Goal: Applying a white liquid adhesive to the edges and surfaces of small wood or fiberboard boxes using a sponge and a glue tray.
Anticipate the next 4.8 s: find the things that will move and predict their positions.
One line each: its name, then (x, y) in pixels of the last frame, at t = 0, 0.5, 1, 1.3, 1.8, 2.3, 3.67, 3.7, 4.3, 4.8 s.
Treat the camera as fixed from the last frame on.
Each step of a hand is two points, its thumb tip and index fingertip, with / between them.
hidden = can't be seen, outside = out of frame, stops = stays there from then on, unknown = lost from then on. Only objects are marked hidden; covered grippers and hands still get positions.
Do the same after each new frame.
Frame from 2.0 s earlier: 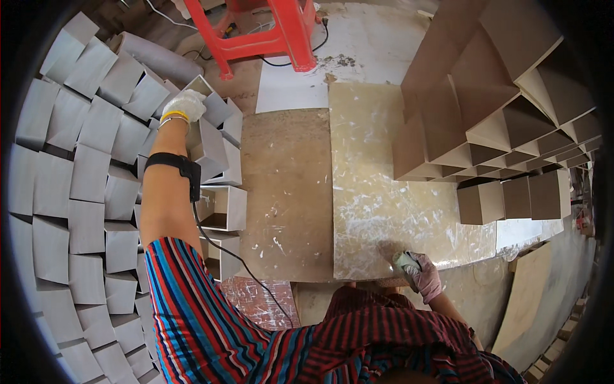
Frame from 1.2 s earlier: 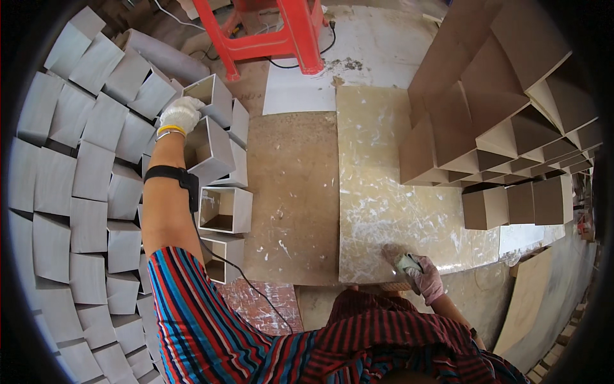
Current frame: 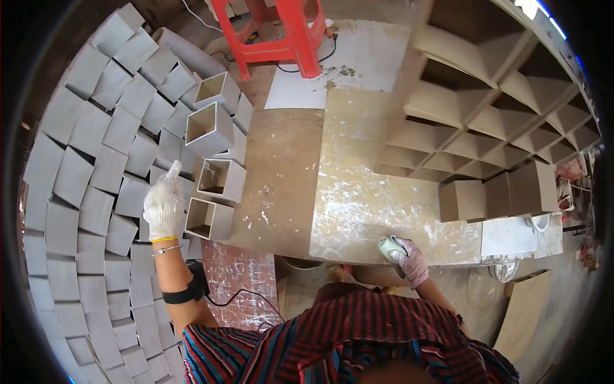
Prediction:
small fiberboard box: (462, 201) (462, 201) (462, 201) (462, 201) (461, 201) (469, 271) (486, 246) (488, 243) (467, 239) (478, 240)
folded green cloth: (392, 252) (471, 280) (489, 294) (498, 300) (525, 224) stops
yellowish sponge: hidden (514, 202) (514, 202) (514, 202) (514, 202) (502, 190) (544, 222) (545, 219) (536, 208) (546, 214)
left hand: (178, 183)/(178, 162) (343, 250)/(344, 224) (472, 230)/(465, 218) (459, 204)/(449, 202) (452, 204)/(448, 195) (453, 290)/(450, 284) (471, 246)/(471, 239) (473, 245)/(472, 238) (450, 249)/(446, 242) (464, 245)/(460, 238)
right hand: (394, 253)/(395, 239) (457, 269)/(455, 255) (481, 284)/(481, 273) (492, 292)/(497, 282) (507, 220)/(509, 208) (491, 192)/(488, 186) (534, 220)/(534, 211) (536, 216)/(536, 209) (527, 210)/(524, 204) (540, 213)/(537, 209)

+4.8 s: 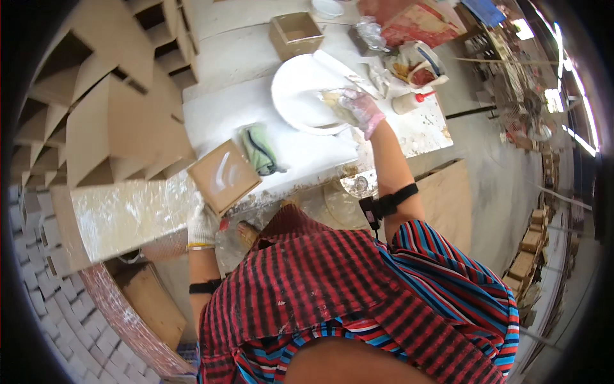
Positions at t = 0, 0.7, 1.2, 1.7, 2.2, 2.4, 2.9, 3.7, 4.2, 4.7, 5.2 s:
small fiberboard box: (224, 178) (225, 175) (227, 171) (229, 173) (231, 171) (234, 168) (234, 168) (230, 169) (229, 172) stops
yellowish sponge: (332, 100) (212, 160) (225, 180) (234, 181) (248, 164) (240, 151) (230, 190) (214, 153) (204, 162) (216, 177) (195, 173)
left hand: (201, 193)/(205, 182) (209, 181)/(214, 169) stops
right hand: (340, 99)/(333, 95) (222, 166)/(214, 151) (239, 182)/(228, 171) (254, 180)/(244, 171) (265, 162)/(259, 155) (264, 157)/(257, 150) (250, 187)/(239, 182) (232, 161)/(222, 151) (222, 161)/(214, 152) (235, 173)/(219, 166) (225, 177)/(210, 166)

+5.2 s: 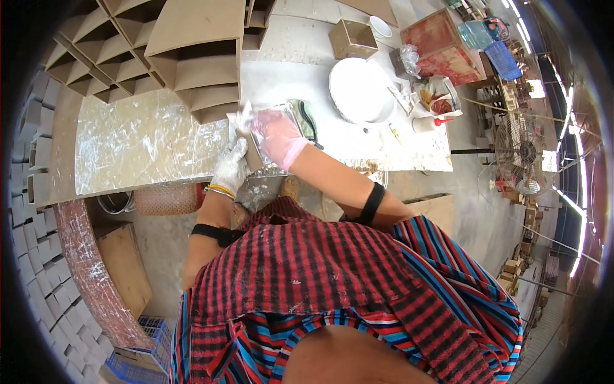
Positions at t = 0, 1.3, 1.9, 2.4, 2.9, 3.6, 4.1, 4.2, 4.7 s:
small fiberboard box: (261, 140) (270, 137) (270, 137) (271, 135) (274, 133) (268, 135) (266, 139) stops
folded green cloth: (304, 118) (304, 118) (304, 118) (304, 118) (304, 118) (304, 118) (304, 118) (304, 118) (325, 106)
yellowish sponge: (243, 122) (266, 110) (288, 130) (297, 101) (295, 103) (291, 146) (300, 92) (294, 88) (302, 93)
left hand: (245, 138)/(248, 129) (242, 138)/(247, 132) (242, 140)/(246, 135) (243, 138)/(248, 132) (246, 135)/(251, 129) (242, 137)/(247, 130) (238, 144)/(241, 137) (234, 146)/(234, 137) (265, 159)/(258, 135)
right hand: (265, 138)/(251, 125) (288, 108)/(271, 105) (310, 135)/(294, 126) (309, 116)/(296, 102) (300, 111)/(299, 103) (309, 151)/(292, 143) (300, 88)/(291, 75) (295, 86)/(289, 77) (297, 131)/(292, 108)

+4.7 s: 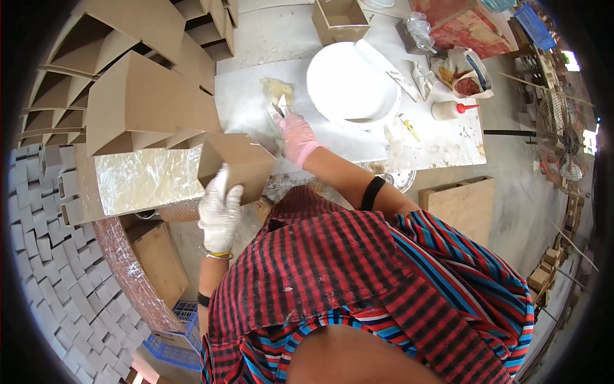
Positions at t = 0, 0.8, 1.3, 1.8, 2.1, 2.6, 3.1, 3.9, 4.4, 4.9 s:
small fiberboard box: (236, 167) (248, 152) (255, 144) (258, 146) (258, 147) (258, 150) (262, 141) (259, 143) stops
folded green cloth: (279, 127) (281, 158) (286, 191) (261, 194) (260, 195) (217, 158) (241, 213) (244, 120) (324, 94) (357, 95)
left hand: (238, 186)/(227, 163) (270, 177)/(251, 152) (277, 170)/(258, 141) (262, 175)/(240, 146) (262, 177)/(239, 148) (268, 179)/(226, 153) (267, 179)/(242, 158) (243, 150)/(220, 139) (241, 151)/(213, 139) (268, 142)/(265, 138)
right hand: (286, 137)/(278, 111) (290, 161)/(268, 140) (303, 173)/(282, 153) (287, 173)/(273, 166) (299, 173)/(266, 168) (242, 135)/(228, 119) (271, 184)/(249, 183) (262, 115)/(245, 112) (321, 91)/(316, 73) (354, 95)/(348, 78)

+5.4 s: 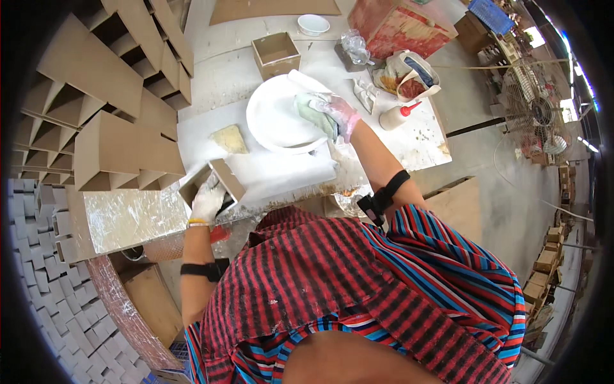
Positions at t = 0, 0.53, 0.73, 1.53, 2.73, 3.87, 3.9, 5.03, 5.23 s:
small fiberboard box: (212, 188) (190, 191) (180, 175) (169, 196) (169, 166) (180, 165) (181, 166) (214, 193) (193, 176)
folded green cloth: (316, 114) (227, 154) (167, 218) (154, 207) (202, 158) (197, 230) (194, 240) (155, 128) (191, 114)
left hand: (222, 186)/(224, 177) (203, 184)/(187, 168) (164, 192)/(175, 174) (152, 206)/(160, 183) (145, 184)/(156, 160) (146, 167)/(179, 150) (148, 172)/(178, 156) (169, 185)/(188, 170) (164, 190)/(176, 165)
right hand: (307, 107)/(302, 98) (229, 150)/(216, 125) (193, 223)/(167, 222) (178, 208)/(137, 182) (202, 183)/(174, 165) (203, 224)/(169, 227) (197, 228)/(164, 230) (148, 145)/(133, 121) (175, 108)/(168, 85)

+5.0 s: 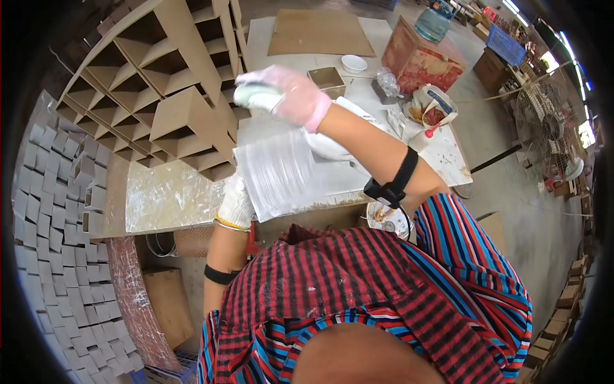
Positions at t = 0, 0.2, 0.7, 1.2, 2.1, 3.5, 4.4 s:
small fiberboard box: (275, 173) (264, 151) (248, 158) (242, 152) (246, 138) (248, 157) (250, 155)
folded green cloth: (257, 97) (284, 96) (276, 131) (248, 152) (263, 149) (287, 137) (256, 195)
left hand: (239, 157)/(255, 152) (238, 154)/(251, 141) (230, 153)/(242, 138) (223, 148)/(238, 133) (216, 142)/(240, 127) (213, 152)/(236, 135) (259, 164)/(264, 155)
right hand: (250, 105)/(239, 88) (276, 87)/(269, 74) (271, 138)/(259, 120) (252, 163)/(237, 142) (267, 162)/(253, 128) (284, 144)/(270, 128) (254, 183)/(231, 174)

